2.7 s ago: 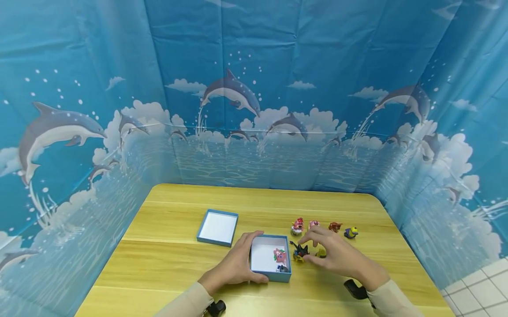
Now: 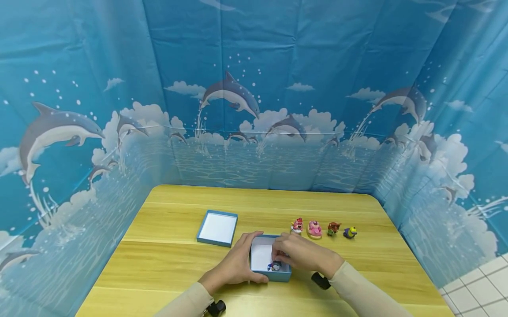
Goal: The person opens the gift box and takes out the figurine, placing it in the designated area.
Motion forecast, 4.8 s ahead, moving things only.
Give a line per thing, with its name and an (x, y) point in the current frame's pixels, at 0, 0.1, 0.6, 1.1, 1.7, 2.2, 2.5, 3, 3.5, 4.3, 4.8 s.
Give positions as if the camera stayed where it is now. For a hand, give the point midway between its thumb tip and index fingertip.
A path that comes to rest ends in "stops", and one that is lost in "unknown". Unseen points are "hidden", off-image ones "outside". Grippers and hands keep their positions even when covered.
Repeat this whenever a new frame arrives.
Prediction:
blue and white figurine: (275, 265) (274, 264) (272, 261) (271, 257) (273, 255) (277, 252) (280, 250) (287, 247) (301, 243) (320, 236) (328, 234)
right hand: (283, 260) (282, 259) (281, 253) (279, 250) (281, 248) (284, 243) (286, 242) (293, 239) (307, 234) (323, 234) (330, 234)

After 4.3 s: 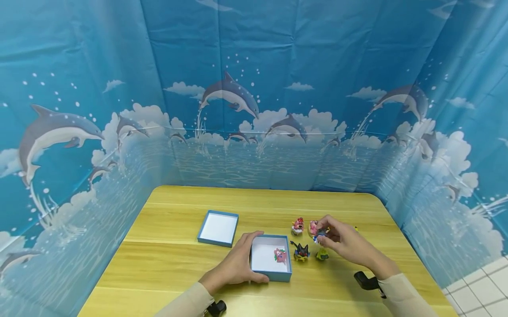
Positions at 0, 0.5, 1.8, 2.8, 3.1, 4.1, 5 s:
blue and white figurine: (320, 236) (329, 234) (339, 244) (340, 252) stops
right hand: (324, 234) (330, 233) (341, 244) (342, 252) (342, 253) (342, 250) (338, 241)

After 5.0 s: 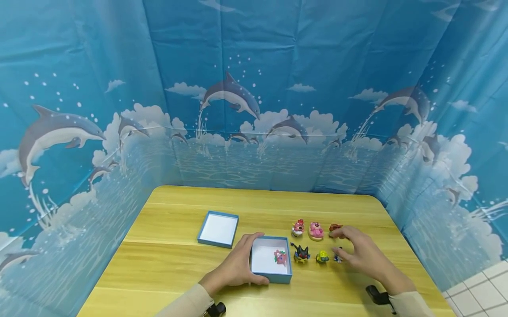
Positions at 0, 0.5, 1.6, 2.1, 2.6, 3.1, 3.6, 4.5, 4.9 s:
pink figurine with green details: (280, 258) (280, 258) (280, 258) (275, 257) (268, 253) (270, 252) (274, 252) stops
right hand: (338, 242) (324, 243) (284, 260) (280, 260) (272, 260) (272, 257) (273, 257) (274, 256) (275, 252)

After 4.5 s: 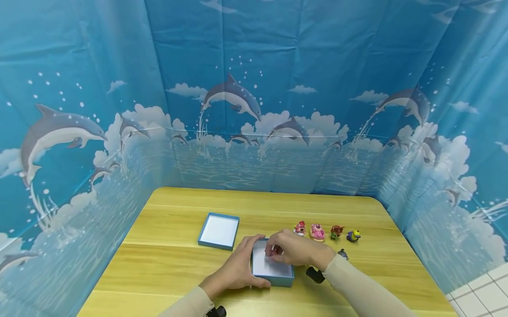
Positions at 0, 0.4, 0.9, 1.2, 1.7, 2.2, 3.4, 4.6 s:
pink figurine with green details: (276, 252) (276, 251) (281, 248) (286, 244) (297, 240) (308, 237) (337, 239) (359, 249)
right hand: (276, 258) (277, 254) (283, 251) (290, 248) (300, 243) (311, 241) (339, 239) (363, 248)

